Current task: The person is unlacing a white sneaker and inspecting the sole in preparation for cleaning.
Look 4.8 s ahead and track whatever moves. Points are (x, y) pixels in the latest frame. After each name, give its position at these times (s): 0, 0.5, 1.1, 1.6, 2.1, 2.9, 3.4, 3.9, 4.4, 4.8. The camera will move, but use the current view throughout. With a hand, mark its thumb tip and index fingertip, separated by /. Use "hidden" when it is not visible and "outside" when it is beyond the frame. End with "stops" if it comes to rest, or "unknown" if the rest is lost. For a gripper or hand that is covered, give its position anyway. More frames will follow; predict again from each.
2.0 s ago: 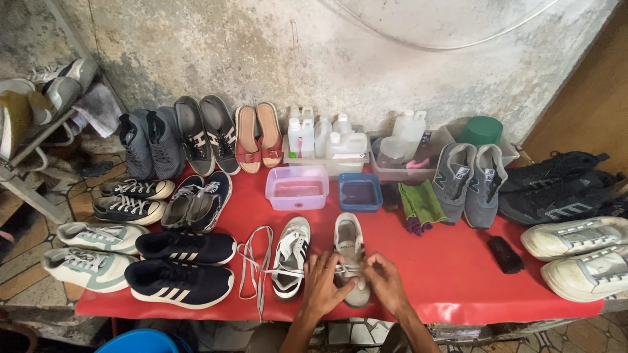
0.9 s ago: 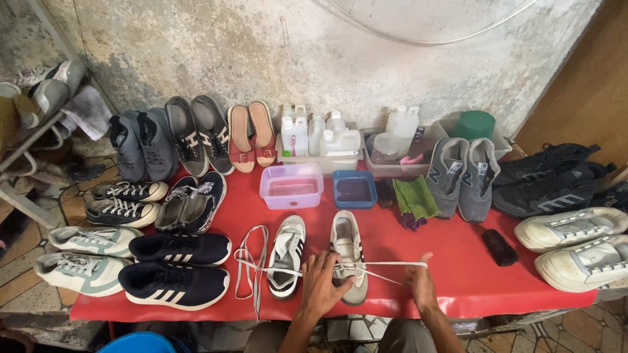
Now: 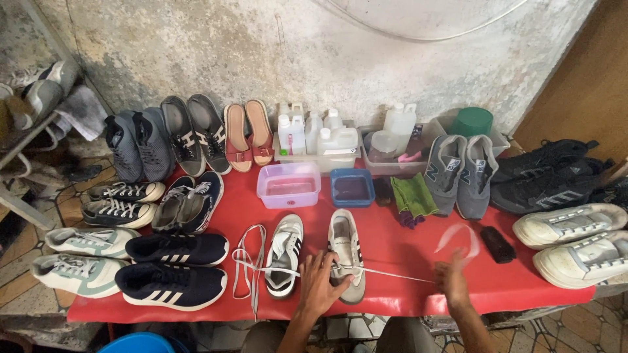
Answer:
white shoelace: (394, 275) (392, 273) (357, 271) (401, 261) (410, 266) (427, 259) (426, 268) (408, 275) (410, 277) (393, 297)
left hand: (352, 277)/(337, 262) (351, 277)/(342, 255) (350, 278)/(340, 258) (351, 278)/(339, 259) (355, 284)/(336, 257) (354, 283)/(337, 259) (363, 283)/(354, 272) (383, 293)/(383, 288) (382, 295)/(386, 302) (349, 279)/(356, 275)
right hand: (462, 246)/(448, 272) (414, 257)/(437, 294) (363, 271)/(364, 269) (441, 256)/(441, 261) (359, 269)/(359, 274) (509, 254)/(508, 250) (449, 256)/(448, 254) (384, 302)/(388, 286) (385, 303)/(382, 292) (384, 315)/(392, 314)

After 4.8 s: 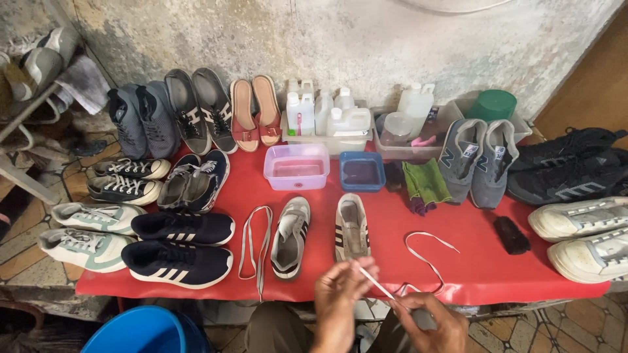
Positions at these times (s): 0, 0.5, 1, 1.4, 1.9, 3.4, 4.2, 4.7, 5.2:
white shoelace: (402, 286) (360, 278) (351, 278) (337, 295) (373, 326) (363, 322) (354, 335) (380, 335) (394, 293)
left hand: (357, 266)/(364, 262) (283, 230)/(289, 226) (257, 226)/(266, 222) (171, 243)/(167, 240) (330, 320)/(324, 315) (224, 291)/(224, 297) (347, 333)/(353, 328) (374, 322)/(381, 324) (399, 315)/(396, 296)
right hand: (392, 304)/(401, 304) (411, 308)/(413, 302) (409, 312)/(408, 318) (428, 319)/(429, 319) (389, 334)/(377, 330) outside/(496, 343) (415, 340)/(422, 344) (378, 332)/(378, 320) (408, 281)/(404, 277)

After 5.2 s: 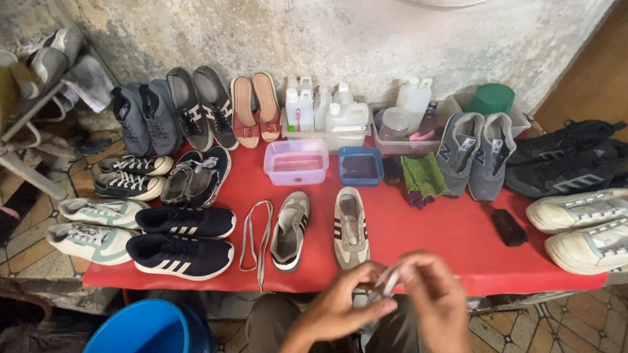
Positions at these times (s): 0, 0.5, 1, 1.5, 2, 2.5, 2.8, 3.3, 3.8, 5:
white sneaker with black stripes and brown sole: (351, 229) (351, 229) (351, 229) (351, 229) (351, 229) (351, 229) (344, 218) (350, 238) (355, 247) (357, 246)
white shoelace: (389, 281) (421, 252) (383, 273) (336, 264) (253, 248) (248, 242) stops
left hand: (394, 304)/(391, 286) (376, 250)/(368, 264) (401, 263)/(392, 275) (328, 242)/(335, 237) (252, 204)/(252, 208) (290, 223)/(292, 226) (320, 240)/(316, 249) (324, 272)/(303, 232) (320, 268)/(307, 248) (303, 260)/(303, 253)
right hand: (404, 271)/(400, 268) (484, 262)/(489, 267) (423, 270)/(416, 263) (334, 292)/(324, 292) (258, 281)/(250, 284) (328, 264)/(356, 244) (340, 262)/(371, 223) (396, 310)/(391, 248) (432, 273)/(415, 273) (409, 309)/(427, 245)

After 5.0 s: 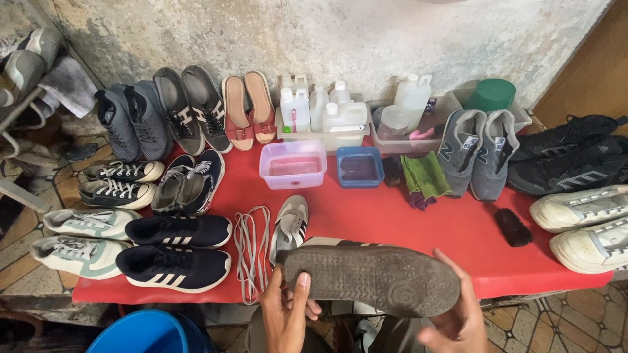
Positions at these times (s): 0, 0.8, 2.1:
white sneaker with black stripes and brown sole: (371, 278) (380, 285) (440, 318)
left hand: (305, 274)/(304, 265) (293, 277)/(298, 259) (336, 318)/(336, 320)
right hand: (420, 326)/(435, 254) (408, 335)/(447, 258) (447, 333)/(476, 278)

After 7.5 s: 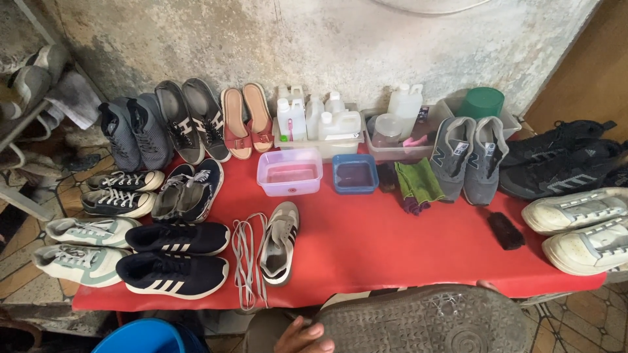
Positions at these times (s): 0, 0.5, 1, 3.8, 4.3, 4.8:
white sneaker with black stripes and brown sole: hidden hidden (392, 313) hidden hidden (396, 293)

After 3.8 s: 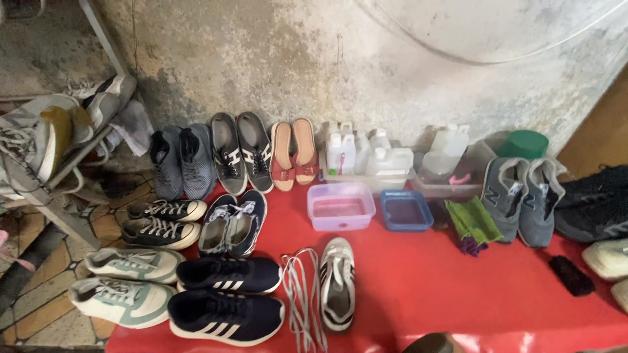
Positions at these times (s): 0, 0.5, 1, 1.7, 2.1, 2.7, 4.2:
white sneaker with black stripes and brown sole: hidden hidden (394, 326) (366, 277) (356, 277) (351, 262) (342, 271)

